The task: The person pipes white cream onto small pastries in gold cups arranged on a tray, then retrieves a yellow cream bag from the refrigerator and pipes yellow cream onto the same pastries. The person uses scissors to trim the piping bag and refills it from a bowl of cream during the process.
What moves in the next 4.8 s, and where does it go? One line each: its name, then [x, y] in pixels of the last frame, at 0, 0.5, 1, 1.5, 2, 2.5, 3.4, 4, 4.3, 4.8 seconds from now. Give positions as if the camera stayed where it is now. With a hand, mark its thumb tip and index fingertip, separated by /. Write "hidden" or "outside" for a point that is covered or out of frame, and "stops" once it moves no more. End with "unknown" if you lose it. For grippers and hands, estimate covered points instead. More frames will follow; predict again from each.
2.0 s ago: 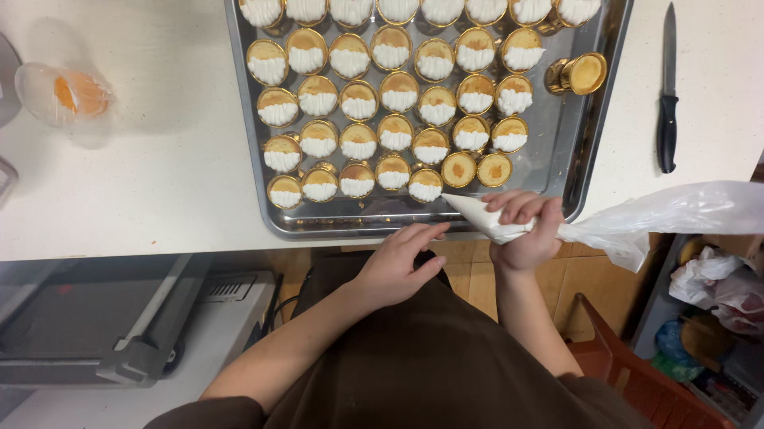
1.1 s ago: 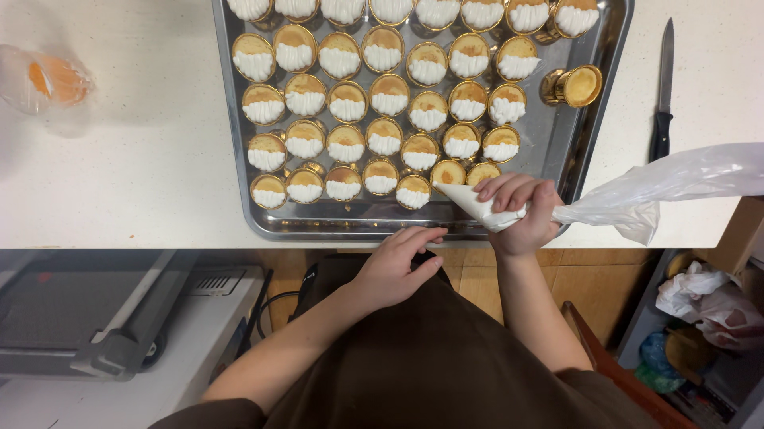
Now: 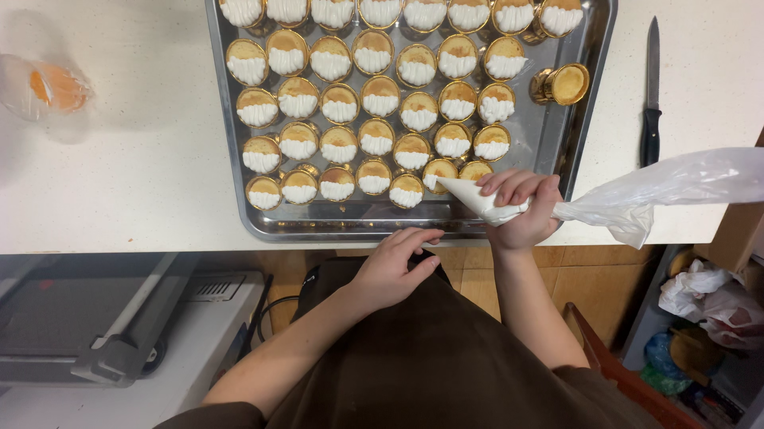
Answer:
clear plastic piping bag for white cream: [569, 211] [574, 214] [579, 216] [582, 215] [587, 220] [586, 221] [606, 216] stops
left hand: [436, 263]/[440, 234] [438, 262]/[442, 234] [440, 263]/[443, 236] [441, 263]/[444, 238] [444, 263]/[447, 236] [446, 263]/[450, 236] [453, 263]/[455, 238] stops
right hand: [560, 181]/[520, 202] [566, 182]/[528, 203] [571, 183]/[534, 205] [572, 184]/[534, 205] [576, 187]/[539, 208] [572, 190]/[536, 209] [593, 184]/[554, 205] [593, 181]/[554, 200] [593, 178]/[554, 200] [598, 183]/[560, 202]

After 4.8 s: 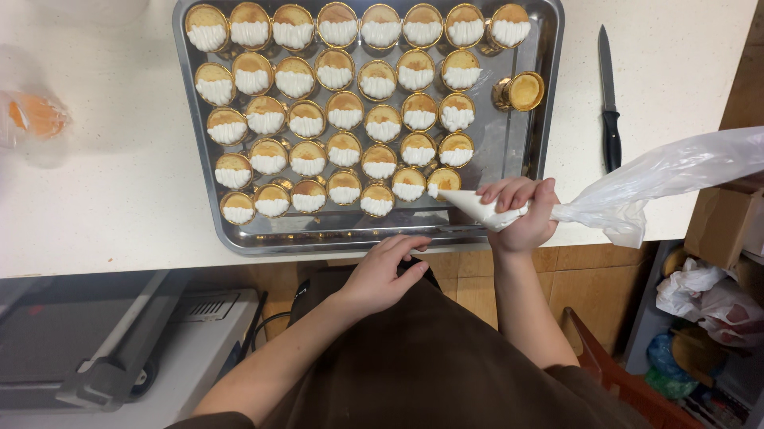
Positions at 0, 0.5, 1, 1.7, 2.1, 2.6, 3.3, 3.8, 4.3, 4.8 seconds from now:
clear plastic piping bag for white cream: [568, 213] [573, 215] [574, 214] [580, 215] [583, 213] [586, 213] [586, 217] [588, 215] [632, 227] [707, 218]
left hand: [425, 268]/[428, 241] [428, 269]/[429, 244] [429, 271]/[432, 246] [430, 270]/[432, 246] [433, 270]/[436, 247] [435, 269]/[437, 244] [436, 270]/[439, 246] [437, 271]/[440, 246] [441, 273]/[443, 246] [425, 288]/[423, 253]
right hand: [556, 183]/[523, 204] [560, 183]/[527, 204] [560, 182]/[528, 205] [566, 182]/[533, 206] [571, 182]/[538, 203] [572, 182]/[538, 201] [573, 186]/[540, 205] [575, 182]/[543, 202] [626, 194]/[585, 210] [711, 173]/[652, 198]

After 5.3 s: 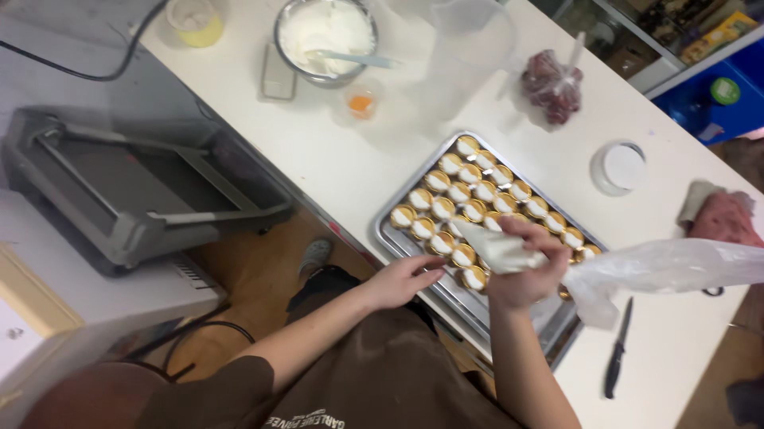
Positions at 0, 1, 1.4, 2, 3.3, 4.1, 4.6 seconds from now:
clear plastic piping bag for white cream: [573, 274] [343, 135] [342, 152] [330, 146] [332, 54] [341, 87] [339, 98]
left hand: [439, 275]/[444, 262] [338, 84]/[348, 86] [337, 90]/[341, 89] [356, 160]/[357, 141] [349, 31]/[332, 49] [354, 64]/[338, 78] [350, 70]/[336, 83]
right hand: [564, 249]/[531, 247] [307, 176]/[342, 131] [334, 162]/[331, 159] [335, 171]/[333, 163] [325, 91]/[326, 107] [337, 119]/[335, 134] [337, 130]/[337, 145]

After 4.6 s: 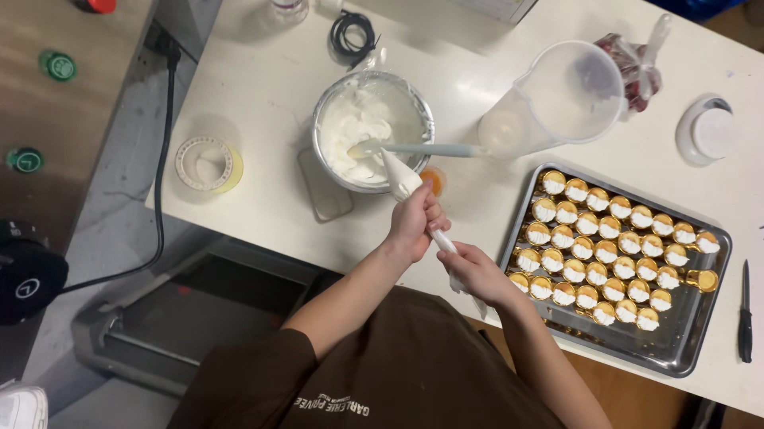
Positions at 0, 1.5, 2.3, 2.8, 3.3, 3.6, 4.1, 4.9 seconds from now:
clear plastic piping bag for white cream: [427, 217] [435, 218] [440, 217] [435, 226] [448, 235] [448, 232] [457, 225] [431, 201]
left hand: [428, 182]/[421, 207] [413, 178]/[410, 194] [414, 175]/[409, 190] [396, 167]/[401, 183] [398, 181]/[408, 193] [400, 180]/[408, 192] [410, 178]/[408, 190] [449, 189]/[440, 218]
right hand: [441, 254]/[444, 266] [463, 242]/[463, 256] [471, 242]/[472, 257] [460, 257]/[459, 271] [476, 261]/[472, 271] [473, 257]/[470, 268] [486, 250]/[477, 256] [455, 239]/[454, 253]

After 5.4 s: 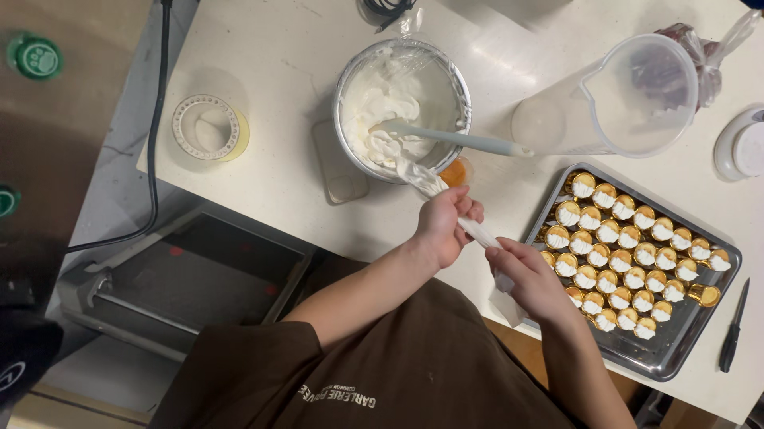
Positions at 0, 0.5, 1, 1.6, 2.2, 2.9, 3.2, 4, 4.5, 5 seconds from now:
clear plastic piping bag for white cream: [470, 226] [480, 223] [484, 226] [486, 226] [474, 193] [450, 212] [471, 229] [497, 236] [492, 228] [489, 230]
left hand: [462, 188]/[453, 210] [441, 170]/[433, 187] [436, 164]/[430, 181] [426, 143]/[421, 162] [508, 216]/[520, 239] [465, 187]/[445, 216] [454, 176]/[437, 200] [439, 161]/[426, 182] [432, 152]/[421, 171] [423, 157]/[436, 152]
right hand: [492, 250]/[491, 265] [513, 250]/[508, 264] [517, 259]/[510, 272] [521, 265]/[513, 276] [491, 243]/[482, 256] [481, 256]/[480, 274] [512, 278]/[506, 295] [547, 288]/[530, 288] [547, 288]/[531, 292] [532, 288]/[521, 299]

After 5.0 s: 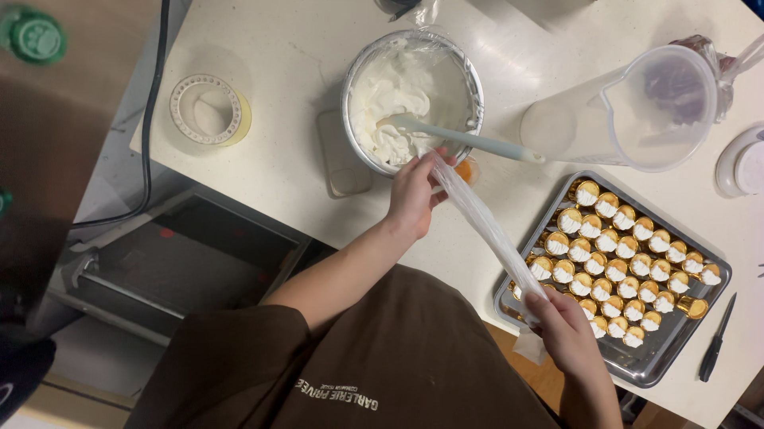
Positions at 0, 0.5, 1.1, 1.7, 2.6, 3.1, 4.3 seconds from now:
clear plastic piping bag for white cream: [492, 235] [503, 231] [492, 226] [494, 237] [498, 229] [494, 232] [502, 221]
left hand: [430, 157]/[443, 151] [431, 149]/[443, 149] [421, 144]/[437, 136] [435, 156]/[448, 152] [429, 142]/[439, 141] [457, 171]/[467, 176] [436, 137]/[446, 134]
right hand: [531, 295]/[518, 305] [551, 298]/[538, 304] [537, 291]/[526, 302] [525, 291]/[516, 297] [529, 286]/[526, 298] [517, 285]/[514, 293] [545, 282]/[536, 285]

